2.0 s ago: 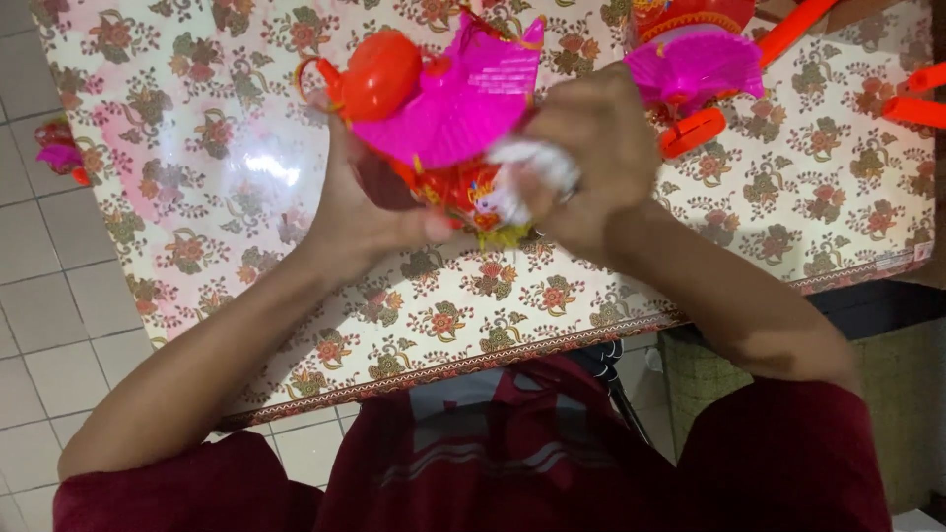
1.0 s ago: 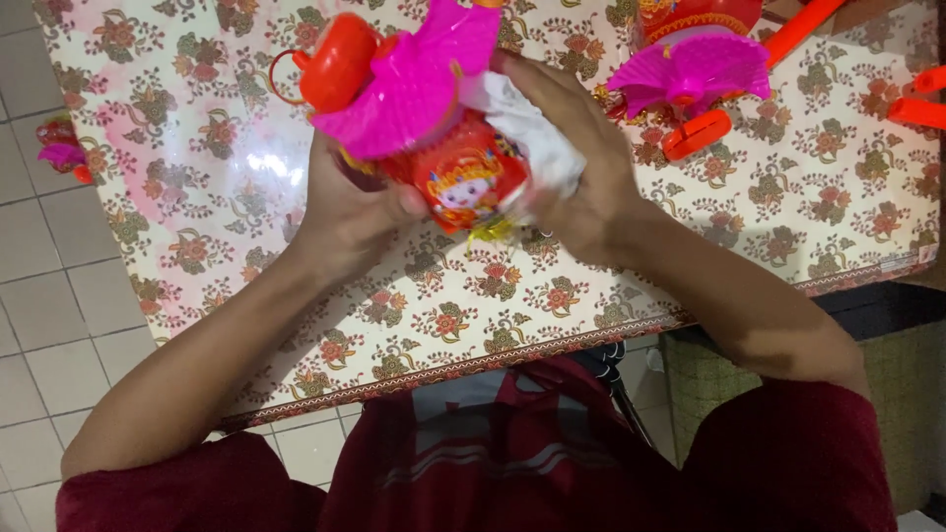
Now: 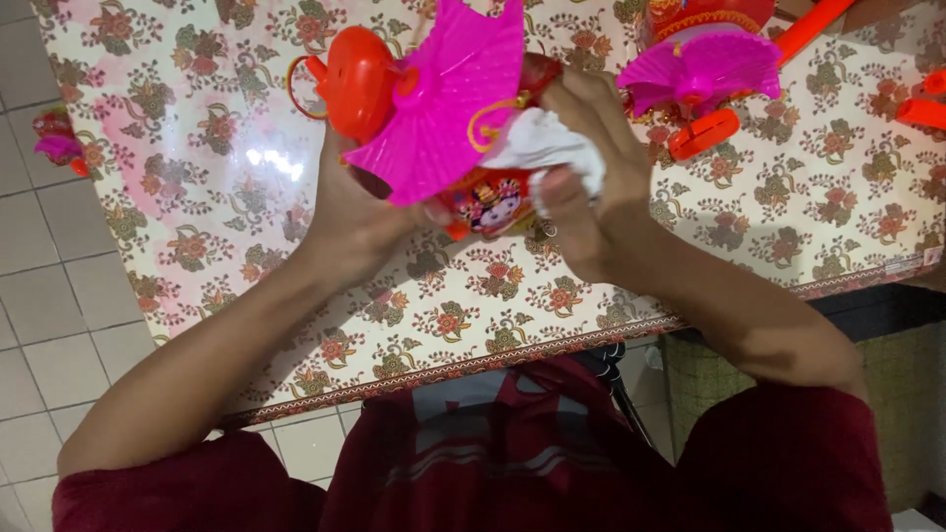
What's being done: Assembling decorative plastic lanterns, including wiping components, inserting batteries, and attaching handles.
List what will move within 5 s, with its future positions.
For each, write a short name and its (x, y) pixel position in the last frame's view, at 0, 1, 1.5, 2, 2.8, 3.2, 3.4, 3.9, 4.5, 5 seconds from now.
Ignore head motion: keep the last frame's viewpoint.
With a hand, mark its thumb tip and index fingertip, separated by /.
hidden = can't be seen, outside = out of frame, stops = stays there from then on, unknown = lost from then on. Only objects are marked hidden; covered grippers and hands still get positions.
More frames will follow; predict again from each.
red lantern with pink roof: (455, 130) (467, 128) (474, 151) (449, 142) (454, 174) (440, 160) (412, 148) (451, 135) (453, 142) (424, 120)
crumpled white tissue: (550, 151) (554, 127) (579, 143) (568, 155) (543, 137) (559, 108) (613, 152) (573, 134) (600, 139) (644, 106)
left hand: (460, 212)/(410, 101) (430, 207)/(428, 116) (460, 208)/(451, 163) (431, 202)/(400, 116) (423, 209)/(406, 122) (396, 179)/(354, 120) (382, 163)/(349, 115) (451, 212)/(366, 122) (440, 208)/(359, 106) (416, 171)/(317, 85)
right hand: (552, 177)/(531, 98) (565, 198)/(542, 59) (588, 178)/(514, 78) (565, 178)/(532, 87) (494, 289)/(527, 97) (477, 243)/(538, 75) (558, 201)/(541, 120) (534, 140)/(598, 77) (552, 126)/(537, 90) (683, 91)/(640, 38)

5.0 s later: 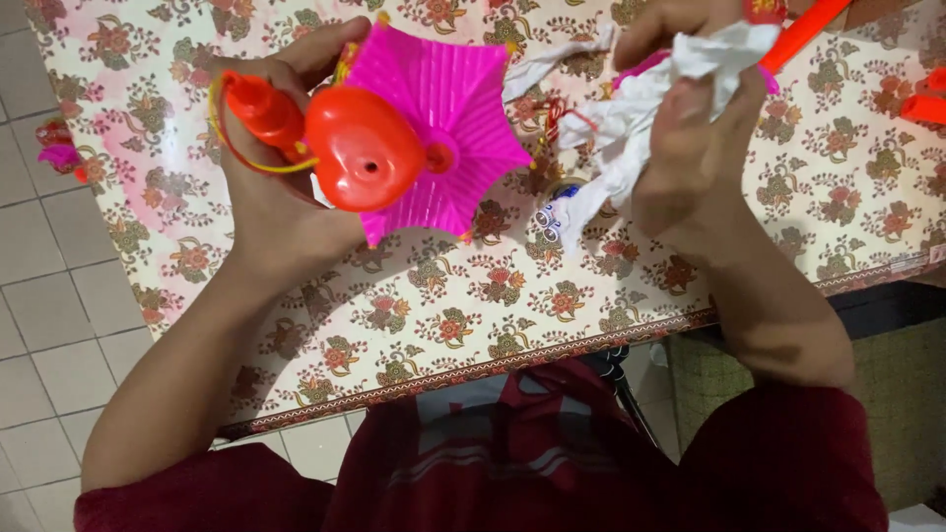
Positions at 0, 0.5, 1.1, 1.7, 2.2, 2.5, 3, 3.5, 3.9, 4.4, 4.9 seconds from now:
red lantern with pink roof: (421, 136) (437, 142) (435, 146) (462, 193) (477, 202) (440, 163) (422, 155) (432, 154) (425, 141) (465, 154) (457, 144)
crumpled white tissue: (643, 118) (574, 131) (525, 160) (531, 186) (557, 142) (520, 182) (514, 169) (503, 194) (502, 185) (507, 229) (490, 224)
left hand: (414, 187)/(314, 105) (447, 198)/(372, 68) (443, 224)/(350, 139) (475, 261)/(402, 172) (462, 272)/(411, 164) (454, 235)/(375, 131) (443, 233)/(344, 128) (469, 225)/(373, 99) (461, 203)/(357, 90) (486, 247)/(420, 159) (480, 220)/(416, 169)
right hand: (682, 106)/(638, 49) (558, 162)/(576, 111) (552, 161)/(540, 153) (542, 163)/(542, 162) (577, 129)/(556, 132) (490, 204)/(500, 209) (491, 185)/(495, 199) (488, 220)/(490, 222) (500, 218)/(484, 186) (525, 212)/(523, 207) (511, 237)/(515, 225)

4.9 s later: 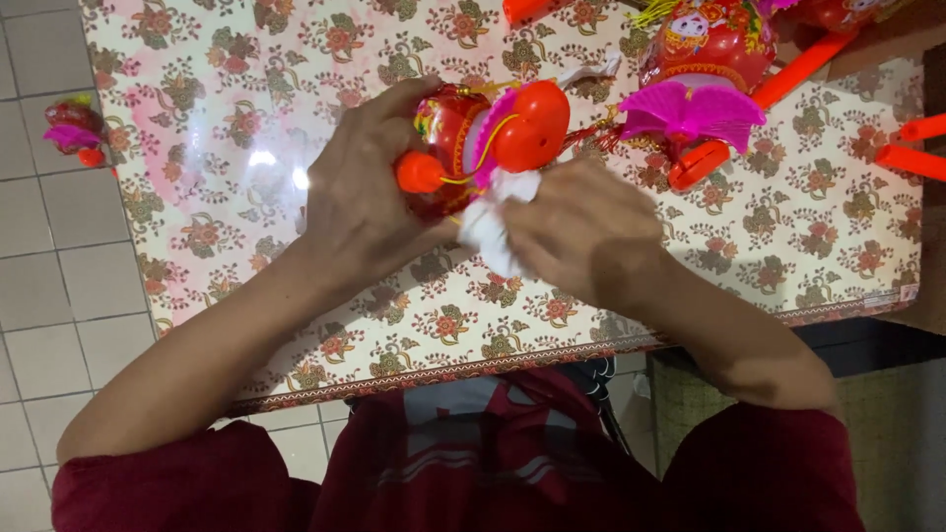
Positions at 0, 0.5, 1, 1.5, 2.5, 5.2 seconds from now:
red lantern with pink roof: (473, 140) (475, 141) (490, 195) (492, 182) (372, 72) hidden
crumpled white tissue: (494, 225) (561, 212) (518, 205) (527, 184) (523, 35) (526, 18)
left hand: (488, 213)/(433, 160) (469, 166)/(407, 166) (446, 188)/(458, 135) (478, 192)/(431, 187) (292, 52)/(315, 69) unknown
right hand: (513, 238)/(517, 229) (568, 193)/(556, 183) (526, 237)/(511, 226) (527, 205)/(530, 188) (530, 124)/(512, 85) unknown

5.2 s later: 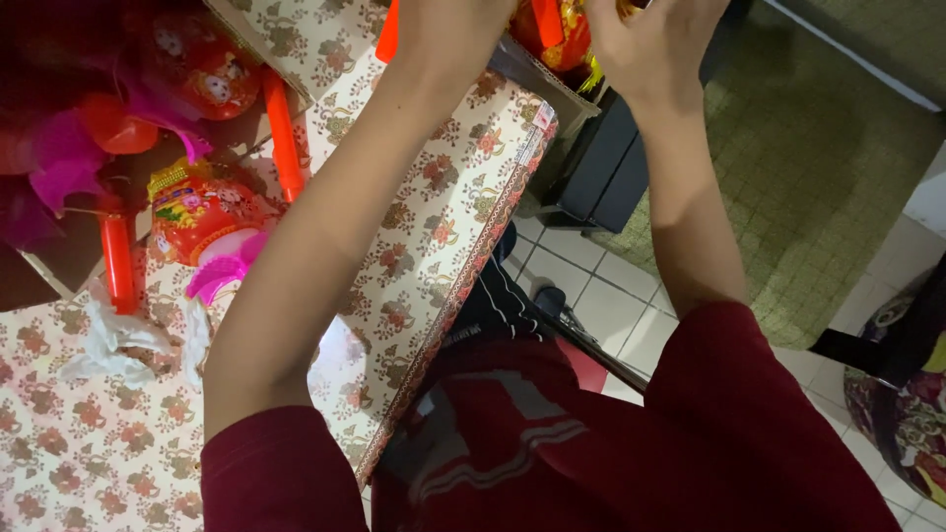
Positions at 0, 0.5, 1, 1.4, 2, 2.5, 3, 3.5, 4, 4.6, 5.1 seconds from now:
red lantern with pink roof: (219, 236) (219, 236) (185, 239) (102, 275) outside (60, 483) (44, 452) stops
orange handle tube: (284, 136) (284, 136) (334, 130) (280, 176) (211, 234) (253, 290) (286, 309) (294, 322) (303, 309) stops

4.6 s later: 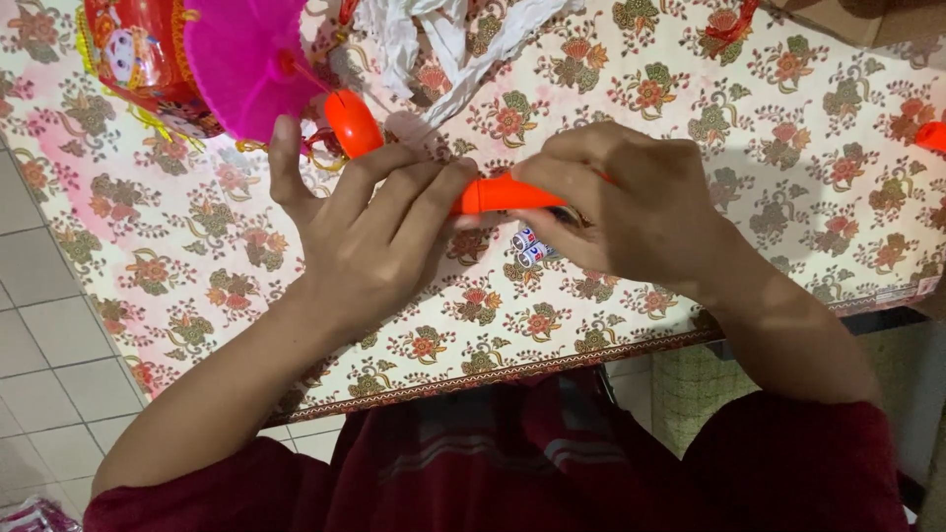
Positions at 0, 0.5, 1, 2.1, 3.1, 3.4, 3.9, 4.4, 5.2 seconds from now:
orange handle tube: (535, 189) (534, 184) (537, 193) (534, 197) (561, 166) (531, 198) (451, 230) (473, 228) (469, 250)
blue and white battery: (528, 236) (528, 236) (528, 236) (528, 236) (528, 236) (528, 236) (528, 236) (542, 219) (505, 262)
left hand: (495, 191)/(461, 169) (492, 202)/(459, 165) (502, 222)/(458, 176) (502, 207)/(469, 177) (472, 172)/(466, 168) (502, 189)/(481, 152) (462, 217)/(462, 185) (462, 228)/(487, 204) (472, 277)/(487, 221)
right hand: (517, 201)/(520, 162) (516, 196)/(525, 170) (516, 208)/(518, 170) (502, 221)/(509, 161) (583, 168)/(562, 162) (543, 234)/(543, 201) (522, 281)/(516, 217) (536, 232)/(527, 208) (517, 258)/(524, 250)

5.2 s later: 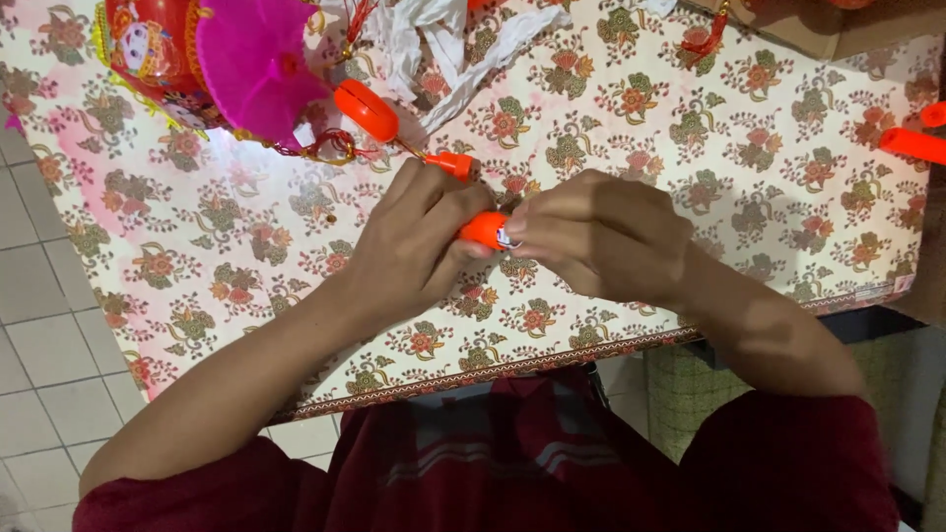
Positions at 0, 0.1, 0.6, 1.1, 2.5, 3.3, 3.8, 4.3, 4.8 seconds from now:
orange handle tube: (473, 229) (472, 232) (479, 235) (492, 227) (496, 206) (506, 263) (491, 254) (477, 238) (497, 253)
blue and white battery: (530, 239) (528, 241) (532, 263) (523, 233) (535, 381) (555, 320) (571, 270) (557, 242) (503, 222)
left hand: (477, 249)/(489, 206) (470, 247)/(491, 209) (487, 259)/(516, 221) (479, 253)/(502, 183) (480, 254)/(510, 236) (505, 272)/(523, 248) (486, 258)/(504, 234) (486, 254)/(497, 220) (508, 285)/(486, 230)
right hand: (517, 241)/(524, 230) (521, 262)/(534, 242) (521, 293)/(552, 283) (500, 252)/(512, 198) (536, 271)/(522, 294) (541, 417)/(506, 409) (571, 278)/(587, 233) (551, 242)/(544, 236) (500, 250)/(491, 207)

